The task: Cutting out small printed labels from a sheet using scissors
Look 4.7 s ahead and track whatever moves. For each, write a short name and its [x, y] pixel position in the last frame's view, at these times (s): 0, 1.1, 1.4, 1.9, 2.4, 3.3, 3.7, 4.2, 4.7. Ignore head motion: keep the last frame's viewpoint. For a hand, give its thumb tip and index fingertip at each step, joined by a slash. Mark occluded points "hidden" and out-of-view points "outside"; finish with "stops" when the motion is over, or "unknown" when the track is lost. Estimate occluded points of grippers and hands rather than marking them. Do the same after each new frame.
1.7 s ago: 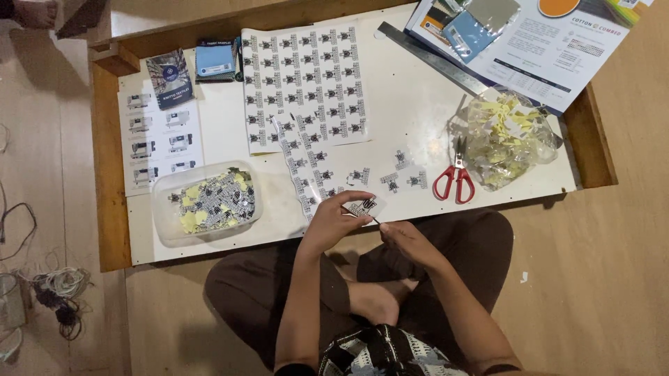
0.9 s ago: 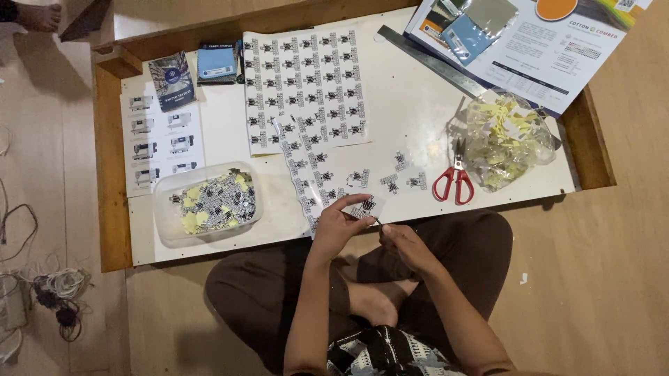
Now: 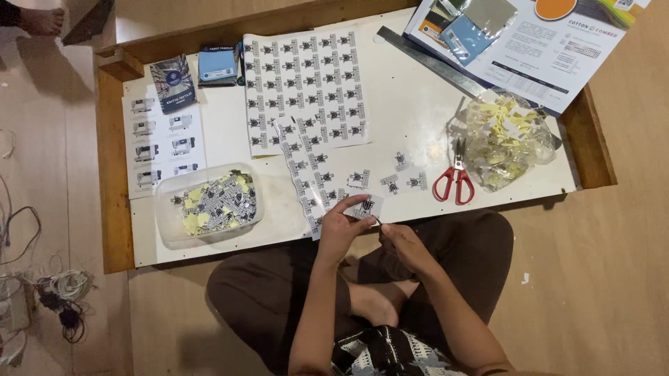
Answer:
small printed label piece: [365, 207] [369, 207] [374, 201] [375, 200] [376, 200] [378, 202] [378, 202] [379, 209] [371, 220]
right hand: [388, 230]/[375, 241] [389, 220]/[384, 242] [384, 221]/[384, 245] [387, 226]/[373, 237] [389, 227]/[373, 235] [389, 224]/[375, 236] [386, 221]/[379, 239] [390, 224]/[384, 244] [386, 231]/[394, 251]

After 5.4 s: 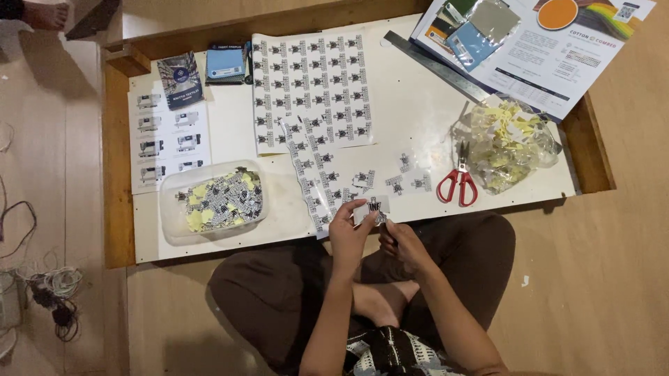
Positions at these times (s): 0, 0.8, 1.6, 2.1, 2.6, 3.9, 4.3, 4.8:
left hand: [376, 215]/[366, 203] [375, 212]/[364, 204] [381, 213]/[369, 205] [381, 212]/[369, 203] [380, 214]/[364, 196] [377, 200]/[369, 202] [379, 202]/[369, 198] [382, 203]/[376, 206]
right hand: [386, 217]/[392, 241] [391, 223]/[377, 234] [391, 222]/[382, 237] [393, 222]/[382, 234] [392, 223]/[382, 237] [391, 207]/[382, 219] [388, 211]/[382, 224] [389, 211]/[383, 228]

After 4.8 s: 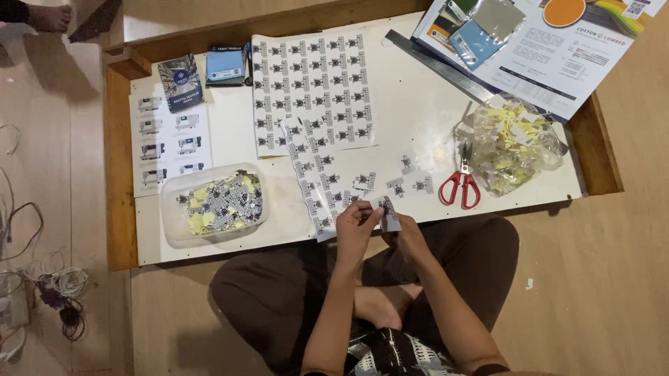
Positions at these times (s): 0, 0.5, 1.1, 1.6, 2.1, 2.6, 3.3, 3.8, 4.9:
small printed label piece: [385, 213] [383, 215] [374, 213] [374, 215] [373, 213] [374, 212] [371, 215] [373, 217] [378, 215]
small dark snips: hidden hidden [386, 217] [386, 218] [385, 218] hidden hidden hidden [401, 217]
left hand: [381, 207]/[375, 210] [380, 209]/[373, 207] [372, 208]/[367, 203] [377, 213]/[368, 204] [374, 209]/[365, 201] [376, 209]/[366, 201] [373, 208]/[365, 201] [377, 209]/[368, 202] [363, 211]/[357, 203]
right hand: [389, 214]/[383, 231] [389, 216]/[386, 233] [384, 219]/[388, 239] [387, 220]/[374, 232] [384, 217]/[383, 233] [387, 216]/[380, 233] [382, 215]/[374, 231] [384, 217]/[384, 234] [407, 213]/[394, 231]

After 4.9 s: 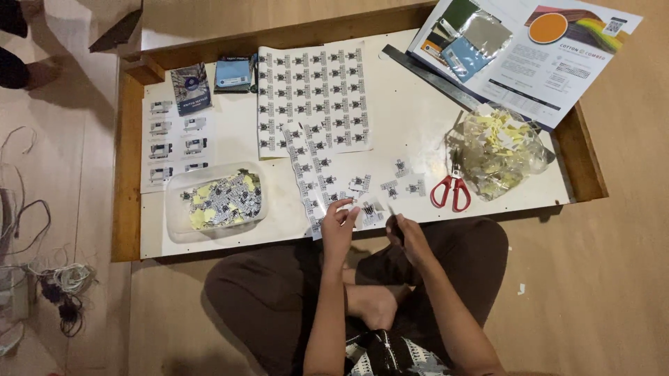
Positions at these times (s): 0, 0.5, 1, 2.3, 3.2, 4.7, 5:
small printed label piece: [370, 213] [388, 225] [396, 210] [388, 193] [391, 212] stops
small dark snips: [393, 216] [413, 215] [425, 210] [419, 202] [406, 220] stops
left hand: [356, 209]/[351, 201] [384, 218]/[374, 208] [391, 211]/[379, 197] [388, 198]/[379, 183] [395, 216]/[387, 199] [396, 218]/[392, 200] [396, 216]/[392, 196]
right hand: [398, 213]/[386, 230] [396, 220]/[400, 218] [406, 215]/[410, 212] [423, 197]/[407, 209] [407, 218]/[401, 243] stops

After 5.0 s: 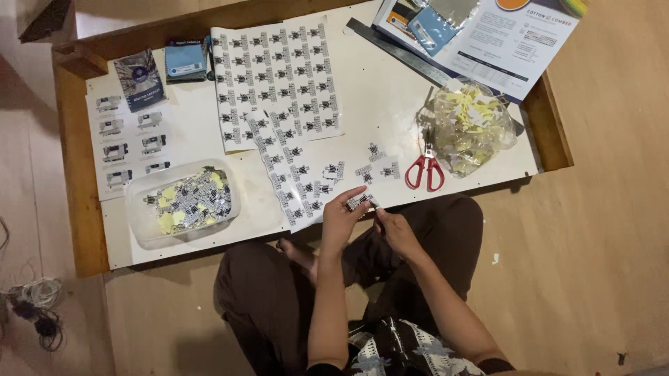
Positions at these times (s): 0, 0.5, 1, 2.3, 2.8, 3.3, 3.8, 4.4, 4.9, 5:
left hand: [369, 206]/[363, 186] [367, 194]/[360, 173] [365, 197]/[358, 178] [365, 194]/[360, 174] [366, 198]/[360, 179] [366, 195]/[361, 184] [364, 188]/[359, 184] [370, 192]/[364, 187] stops
right hand: [377, 206]/[377, 233] [371, 198]/[371, 224] [372, 200]/[373, 223] [373, 200]/[375, 223] [373, 200]/[375, 223] [378, 197]/[379, 220] stops

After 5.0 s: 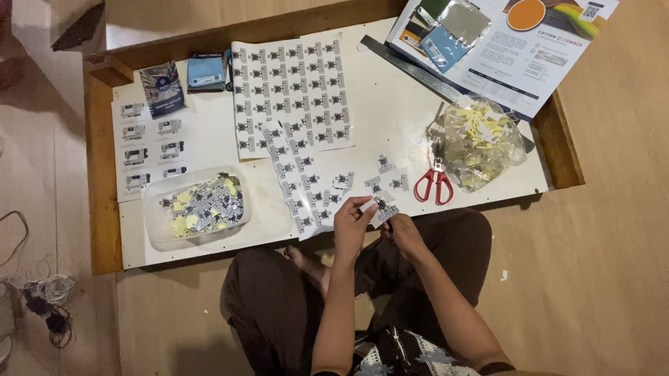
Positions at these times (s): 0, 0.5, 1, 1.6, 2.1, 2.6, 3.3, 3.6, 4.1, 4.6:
small printed label piece: [382, 208] [372, 210] [372, 212] [371, 213] [373, 212] [375, 212] [374, 212] [375, 212] [366, 210] [357, 208]
small dark snips: [386, 225] [381, 225] [379, 227] [380, 227] [380, 228] [381, 229] [380, 219] [379, 214] [378, 206] [372, 207]
left hand: [377, 206]/[371, 198] [369, 207]/[363, 198] [369, 209]/[362, 200] [368, 209]/[362, 200] [371, 209]/[365, 200] [372, 209]/[366, 200] [370, 211]/[366, 201] [369, 210]/[366, 200] [366, 205]/[360, 190] [364, 201]/[351, 193]

